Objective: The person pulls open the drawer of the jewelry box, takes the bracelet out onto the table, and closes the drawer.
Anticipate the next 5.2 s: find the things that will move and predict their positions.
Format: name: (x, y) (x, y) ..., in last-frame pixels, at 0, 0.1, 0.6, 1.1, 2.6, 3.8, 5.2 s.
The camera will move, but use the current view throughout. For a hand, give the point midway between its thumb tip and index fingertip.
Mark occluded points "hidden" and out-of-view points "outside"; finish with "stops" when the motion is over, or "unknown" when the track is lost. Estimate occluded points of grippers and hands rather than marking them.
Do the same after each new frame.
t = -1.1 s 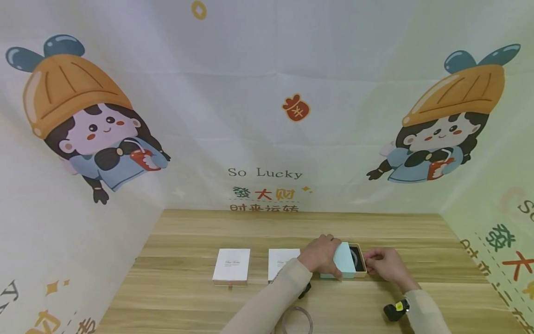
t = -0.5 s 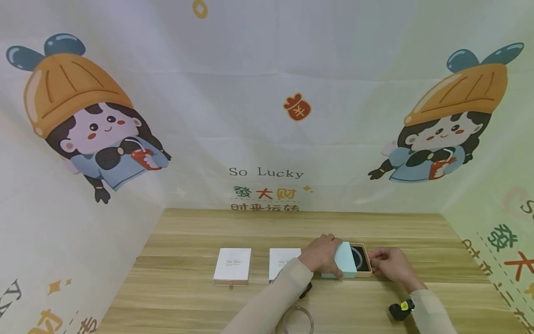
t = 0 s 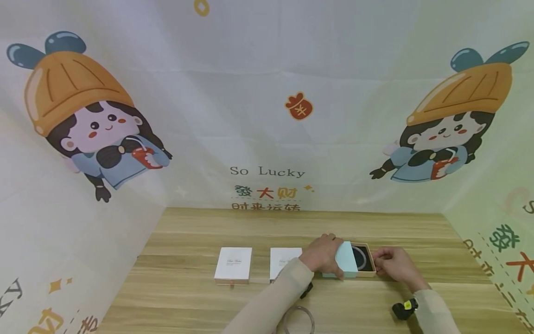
right hand: (361, 254) (361, 254) (363, 253) (366, 253) (358, 246) (341, 251) (346, 250)

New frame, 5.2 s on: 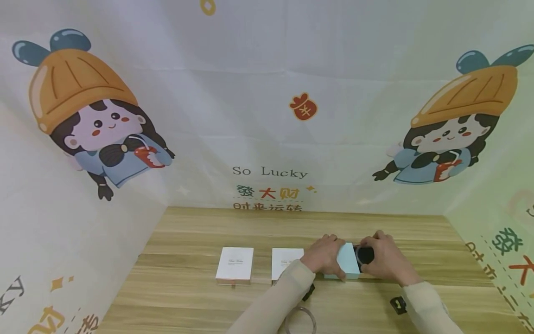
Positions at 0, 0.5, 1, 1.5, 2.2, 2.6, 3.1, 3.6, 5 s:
translucent bangle bracelet: (365, 257) (368, 259) (362, 277) (358, 304) (353, 317) stops
right hand: (348, 251) (348, 252) (341, 267) (336, 295) (330, 308) (333, 304) (340, 286) (350, 259) (368, 251)

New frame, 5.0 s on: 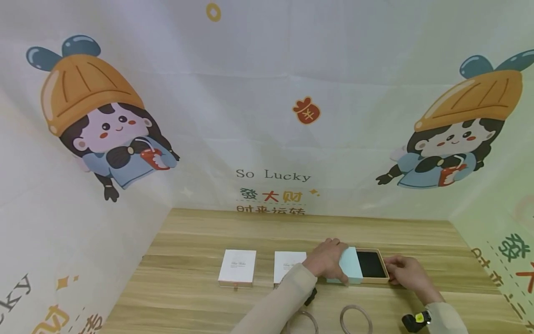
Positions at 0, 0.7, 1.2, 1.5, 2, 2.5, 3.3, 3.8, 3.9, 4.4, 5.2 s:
left hand: (336, 257) (336, 257) (336, 257) (337, 257) (336, 257) (336, 257) (337, 257) (332, 246) (329, 245) (323, 256) (321, 257)
right hand: (371, 256) (370, 257) (368, 259) (366, 259) (353, 258) (350, 259) (348, 259) (348, 248) (347, 246) (338, 244) (340, 249)

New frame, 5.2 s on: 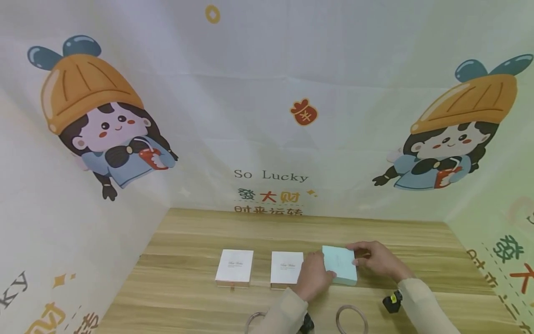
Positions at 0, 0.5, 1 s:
left hand: (318, 257) (314, 253) (315, 247)
right hand: (337, 249) (342, 257) (343, 267)

